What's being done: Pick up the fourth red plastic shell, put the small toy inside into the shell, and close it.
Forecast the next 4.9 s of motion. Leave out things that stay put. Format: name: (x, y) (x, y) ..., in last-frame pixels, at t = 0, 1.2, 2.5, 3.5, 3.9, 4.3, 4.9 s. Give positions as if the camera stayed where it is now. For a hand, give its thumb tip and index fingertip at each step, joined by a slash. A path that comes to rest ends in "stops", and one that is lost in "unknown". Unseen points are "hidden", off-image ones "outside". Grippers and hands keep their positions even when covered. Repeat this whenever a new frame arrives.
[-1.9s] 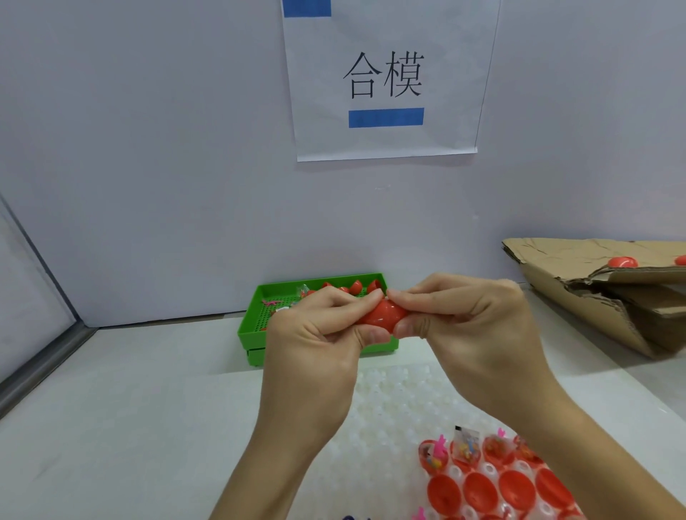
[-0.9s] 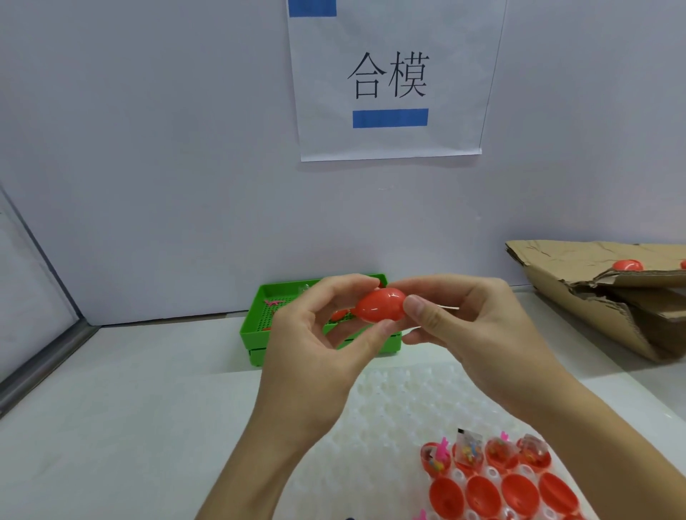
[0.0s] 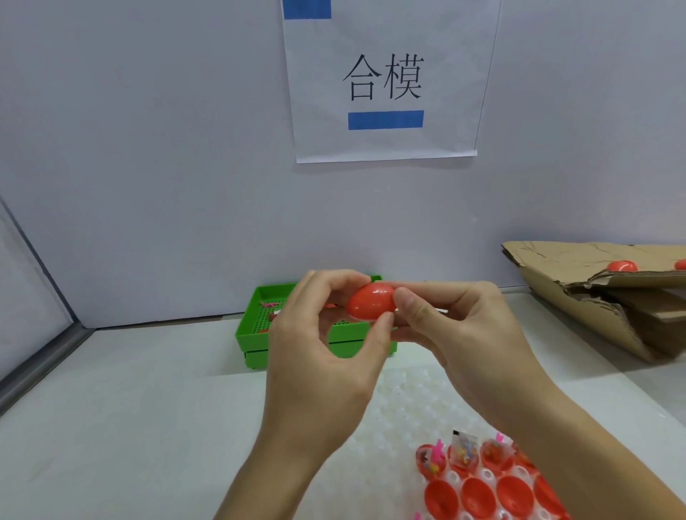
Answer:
red plastic egg shell: (372, 301) (390, 321) (383, 304) (358, 292) (343, 290) (346, 306) (379, 301)
left hand: (394, 311)/(376, 283) (411, 344)/(391, 286) (395, 314)/(394, 300) (358, 292)/(367, 284) (335, 284)/(384, 297) (379, 307)/(359, 290) (403, 314)/(383, 274)
right hand: (398, 294)/(373, 289) (372, 340)/(363, 312) (408, 264)/(352, 317) (402, 289)/(389, 293) (402, 290)/(388, 289) (390, 298)/(380, 299) (395, 294)/(356, 293)

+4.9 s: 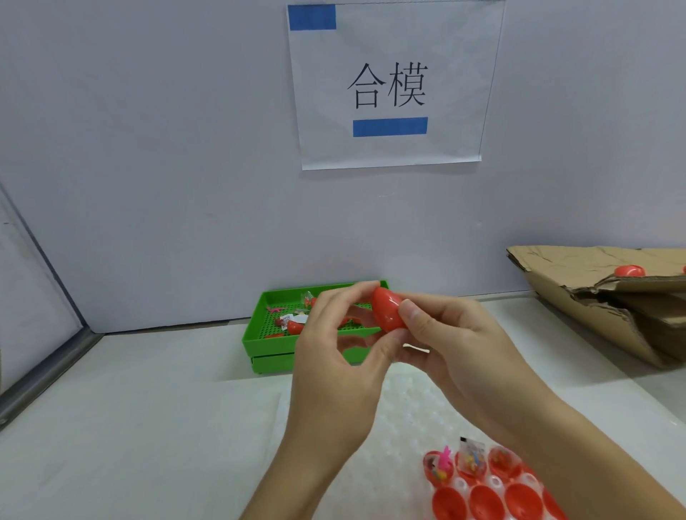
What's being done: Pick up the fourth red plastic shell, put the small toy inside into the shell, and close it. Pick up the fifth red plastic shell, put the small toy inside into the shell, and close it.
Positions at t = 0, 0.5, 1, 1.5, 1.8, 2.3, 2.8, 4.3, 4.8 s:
red plastic egg shell: hidden hidden hidden (442, 284) (524, 251) (655, 270) stops
red plastic egg shell with pink toy: (438, 467) (438, 467) (438, 467) (438, 467) (438, 467) (438, 467) (438, 467) (425, 433) (413, 379)
left hand: (409, 321)/(389, 281) (378, 309)/(367, 286) (392, 332)/(381, 290) (410, 329)/(369, 266) (397, 330)/(368, 271) (370, 321)/(374, 310) (393, 386)/(400, 392) (407, 442)/(417, 394) (408, 398)/(400, 360)
right hand: (401, 300)/(363, 300) (406, 301)/(386, 294) (377, 316)/(373, 304) (438, 282)/(425, 283) (511, 259)/(499, 258) (468, 293)/(448, 296) (433, 376)/(425, 389) (428, 439)/(403, 419) (414, 369)/(406, 354)

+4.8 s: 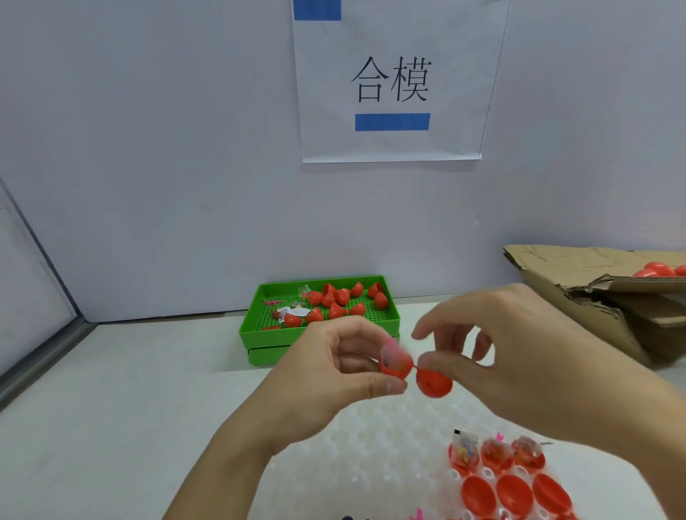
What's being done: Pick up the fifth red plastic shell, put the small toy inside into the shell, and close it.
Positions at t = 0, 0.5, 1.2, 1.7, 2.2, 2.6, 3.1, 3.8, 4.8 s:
red plastic egg shell with pink toy: (412, 371) (421, 370) (408, 349) (408, 350) (408, 352) (413, 350) (413, 342) (415, 326) (412, 311)
left hand: (405, 391)/(399, 353) (423, 392)/(414, 352) (415, 374)/(402, 335) (418, 376)/(407, 340) (419, 375)/(412, 340) (418, 371)/(407, 324) (413, 364)/(400, 325) (412, 341)/(412, 318) (406, 325)/(398, 305)
right hand: (414, 361)/(405, 347) (404, 354)/(397, 353) (408, 359)/(398, 346) (402, 348)/(398, 355) (402, 347)/(384, 342) (417, 324)/(394, 325) (427, 360)/(415, 338) (423, 330)/(417, 312) (426, 326)/(415, 296)

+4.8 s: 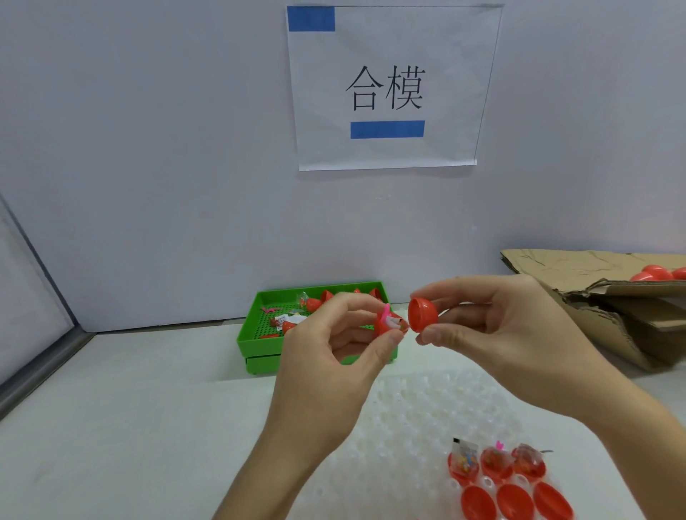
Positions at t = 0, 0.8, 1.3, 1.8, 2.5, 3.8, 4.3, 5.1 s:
left hand: (402, 333)/(394, 313) (402, 329)/(410, 327) (402, 331)/(406, 333) (410, 327)/(397, 307) (417, 341)/(403, 308) (388, 314)/(398, 303) (395, 319)/(397, 294) (409, 334)/(408, 287)
right hand: (422, 335)/(411, 304) (413, 344)/(404, 306) (413, 341)/(403, 308) (412, 343)/(398, 308) (418, 337)/(397, 300) (402, 342)/(400, 305) (401, 338)/(401, 302) (403, 327)/(407, 298)

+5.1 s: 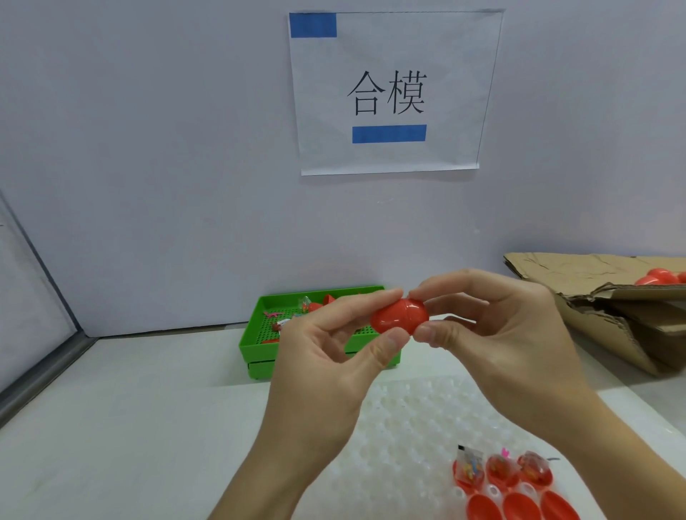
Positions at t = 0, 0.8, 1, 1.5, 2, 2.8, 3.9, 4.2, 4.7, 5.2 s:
red plastic egg shell with pink toy: (400, 317) (396, 331) (395, 331) (384, 322) (394, 314) (401, 330) (393, 321) (400, 316) (397, 318) (405, 331)
left hand: (412, 340)/(411, 293) (366, 335)/(401, 295) (370, 336)/(397, 299) (392, 313)/(402, 304) (403, 327)/(408, 305) (393, 348)/(420, 335) (408, 351)/(405, 300) (413, 338)/(413, 291) (412, 337)/(414, 293) (389, 335)/(408, 297)
right hand: (406, 332)/(411, 303) (395, 338)/(396, 323) (391, 337)/(396, 323) (408, 327)/(392, 294) (418, 312)/(401, 302) (413, 327)/(421, 335) (412, 319)/(400, 309) (413, 313)/(412, 298) (410, 314)/(409, 301) (414, 324)/(401, 319)

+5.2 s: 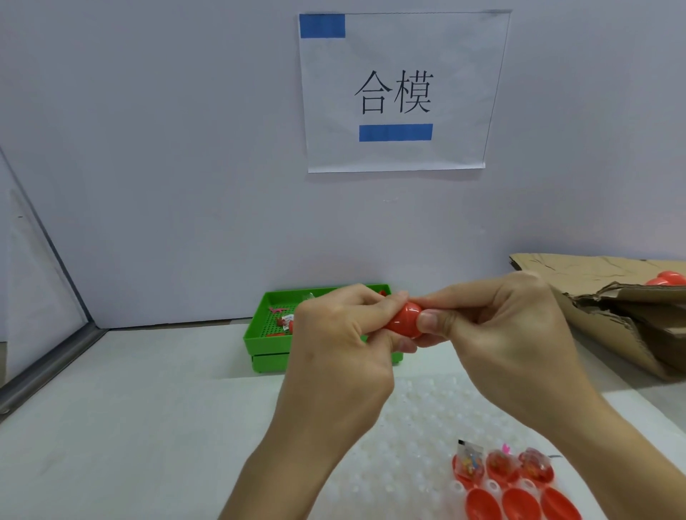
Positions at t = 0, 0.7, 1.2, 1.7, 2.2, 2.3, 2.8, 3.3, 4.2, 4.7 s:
red plastic egg shell with pink toy: (405, 319) (399, 297) (401, 302) (400, 321) (391, 308) (395, 303) (401, 294) (390, 298) (397, 295) (397, 293)
left hand: (389, 323)/(409, 286) (428, 307)/(411, 281) (438, 313)/(418, 284) (408, 336)/(413, 312) (417, 318)/(417, 295) (422, 325)/(417, 285) (411, 310)/(405, 273) (409, 293)/(407, 287) (418, 313)/(409, 291) (412, 294)/(415, 297)
right hand: (414, 314)/(401, 306) (435, 278)/(407, 279) (414, 295)/(403, 293) (410, 320)/(415, 326) (404, 304)/(396, 303) (413, 298)/(399, 293) (439, 279)/(407, 277) (419, 288)/(393, 280) (429, 285)/(402, 276) (421, 292)/(401, 273)

